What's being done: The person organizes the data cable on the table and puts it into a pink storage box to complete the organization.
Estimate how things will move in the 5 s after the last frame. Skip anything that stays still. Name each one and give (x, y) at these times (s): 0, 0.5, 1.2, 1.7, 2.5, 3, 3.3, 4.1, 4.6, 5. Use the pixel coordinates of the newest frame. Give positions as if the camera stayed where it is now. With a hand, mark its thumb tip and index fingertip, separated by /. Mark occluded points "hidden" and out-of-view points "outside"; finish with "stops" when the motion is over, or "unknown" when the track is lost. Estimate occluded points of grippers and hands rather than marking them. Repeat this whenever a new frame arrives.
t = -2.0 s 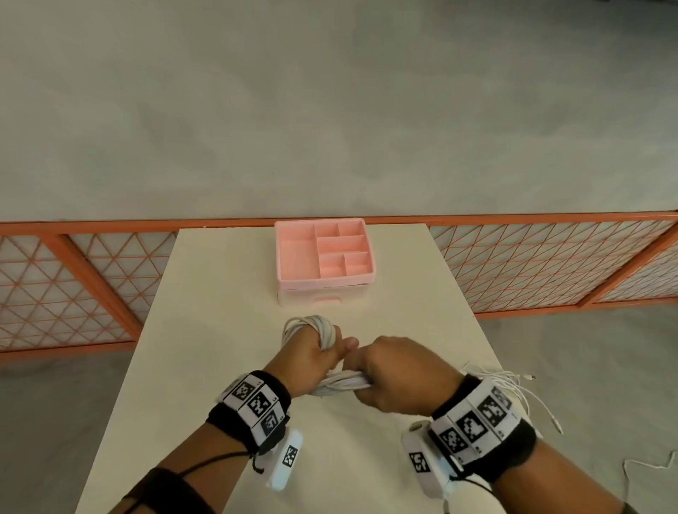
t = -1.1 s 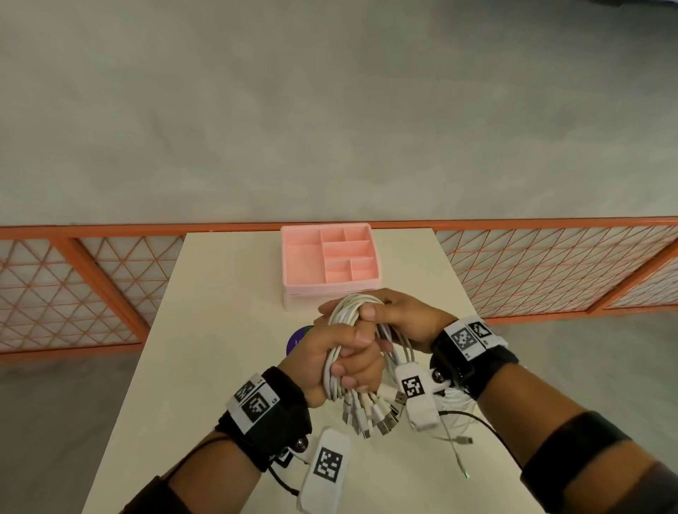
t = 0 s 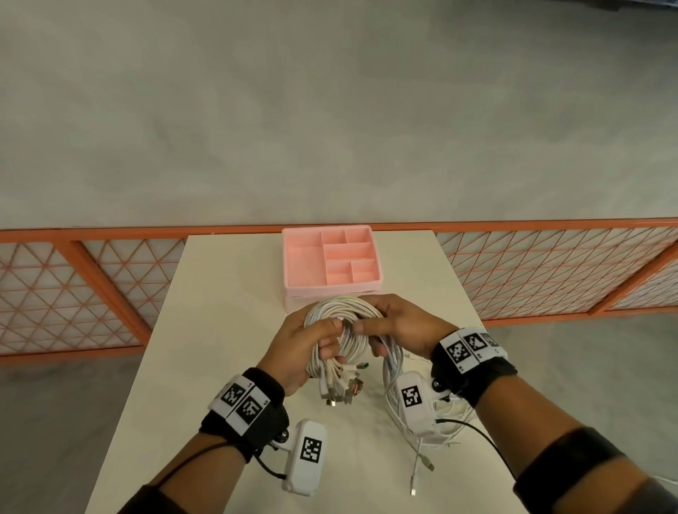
bundle of white data cables: (342, 341) (345, 334) (355, 319) (357, 316) (350, 317) (334, 320) (320, 317) (345, 334) (347, 322) (349, 341)
left hand: (341, 322)/(348, 323) (339, 307)/(341, 320) (351, 288)/(357, 291) (354, 282)/(366, 294) (340, 287)/(358, 297) (319, 273)/(327, 291) (321, 283)/(307, 294) (374, 340)/(351, 323) (367, 352)/(357, 319) (359, 354)/(349, 343)
right hand: (350, 327)/(345, 325) (353, 322)/(347, 318) (357, 358)/(365, 361) (351, 360)/(352, 356) (332, 364)/(341, 376) (324, 384)/(332, 381) (330, 412)/(339, 397) (369, 389)/(364, 377) (382, 370)/(373, 354) (396, 325)/(389, 318)

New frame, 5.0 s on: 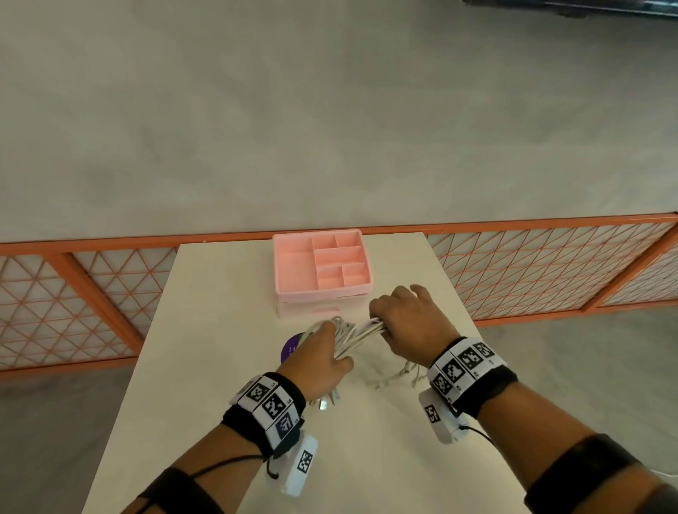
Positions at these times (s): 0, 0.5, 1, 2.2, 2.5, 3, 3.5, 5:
bundle of white data cables: (339, 344) (350, 353) (354, 357) (350, 315) (350, 309) (349, 321) (339, 319) (317, 313)
left hand: (349, 357)/(338, 347) (344, 350)/(337, 352) (363, 364)/(366, 357) (357, 299)/(346, 296) (353, 293)/(346, 291) (351, 301)/(353, 312) (337, 295)/(329, 311) (351, 331)/(316, 300)
right hand: (385, 327)/(377, 321) (366, 355)/(376, 299) (383, 339)/(378, 332) (356, 300)/(355, 283) (361, 285)/(343, 289) (347, 324)/(343, 323) (347, 352)/(345, 346) (330, 368)/(318, 365)

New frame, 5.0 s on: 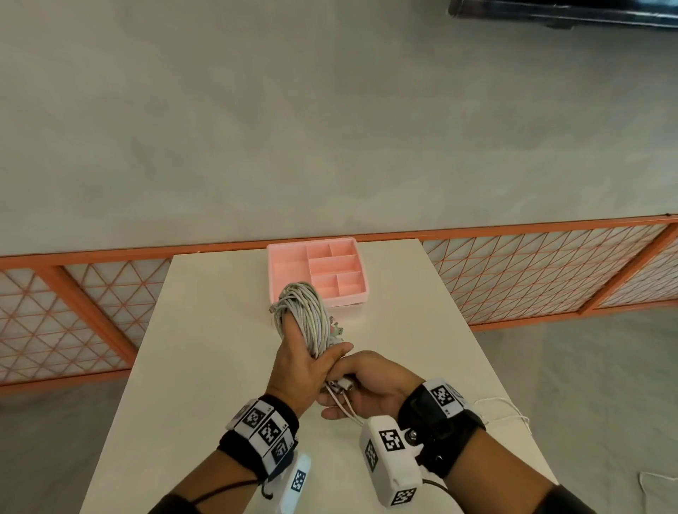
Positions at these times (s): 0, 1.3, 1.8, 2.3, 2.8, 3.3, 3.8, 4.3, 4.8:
bundle of white data cables: (310, 326) (320, 337) (318, 333) (348, 364) (323, 299) (289, 295) (308, 335) (342, 366) (327, 337)
left hand: (346, 345)/(309, 313) (345, 383)/(328, 333) (345, 379)/(321, 331) (350, 375)/(357, 356) (322, 298)/(335, 281) (299, 287)/(296, 277) (333, 330)/(325, 322) (354, 373)/(353, 348) (317, 327)/(339, 311)
right hand: (324, 383)/(312, 380) (335, 350)/(323, 372) (340, 358)/(341, 382) (367, 291)/(357, 286) (355, 332)/(349, 352) (331, 364)/(327, 383) (328, 366)/(340, 373) (346, 315)/(351, 310) (357, 282)/(344, 289)

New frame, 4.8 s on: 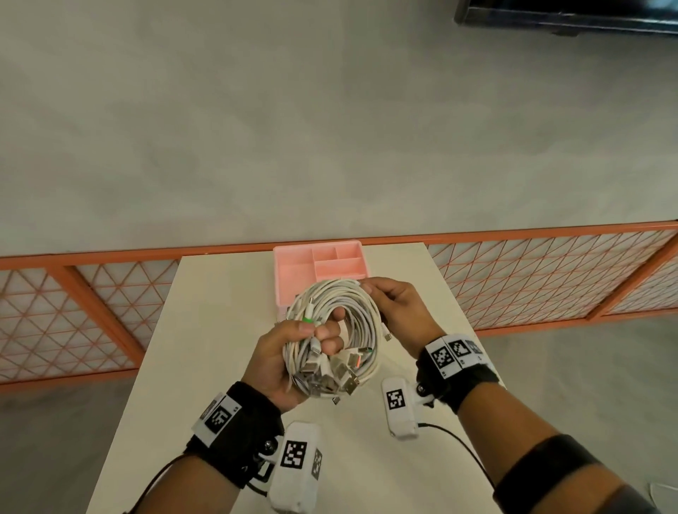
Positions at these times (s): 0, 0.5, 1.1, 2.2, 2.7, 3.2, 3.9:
bundle of white data cables: (333, 337) (317, 312) (321, 357) (333, 353) (329, 350) (331, 357) (331, 366)
left hand: (323, 327)/(344, 312) (316, 300)/(324, 290) (335, 341)/(335, 342) (326, 330)/(346, 333) (320, 327)/(339, 333) (323, 331)/(334, 348) (329, 368)/(332, 360)
right hand: (363, 284)/(350, 290) (344, 342)/(336, 351) (324, 359)/(321, 365) (350, 317)/(344, 321) (343, 288)/(328, 302) (332, 327)/(328, 339) (334, 351)/(335, 354)

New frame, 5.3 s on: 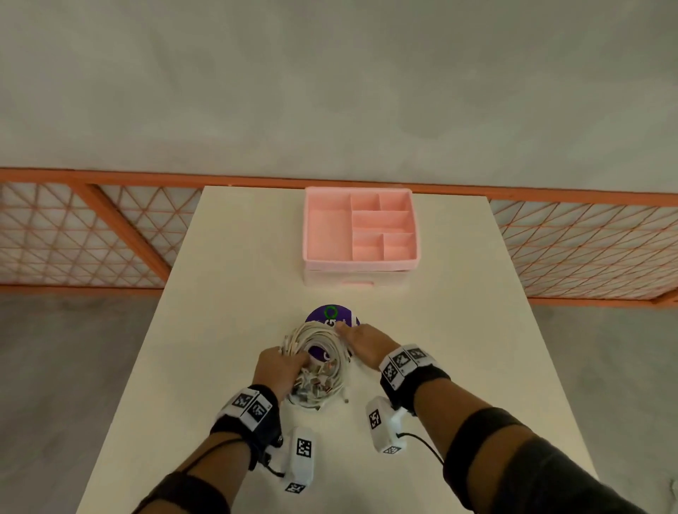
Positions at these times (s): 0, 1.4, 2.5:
bundle of white data cables: (316, 365) (318, 357) (365, 299)
clear drawer of the pink storage box: (358, 278) (361, 308) (365, 301)
left hand: (312, 359)/(311, 359) (311, 355)/(310, 352) (361, 271)/(335, 282)
right hand: (333, 320)/(340, 356) (363, 337)/(355, 339) (362, 334)/(356, 343)

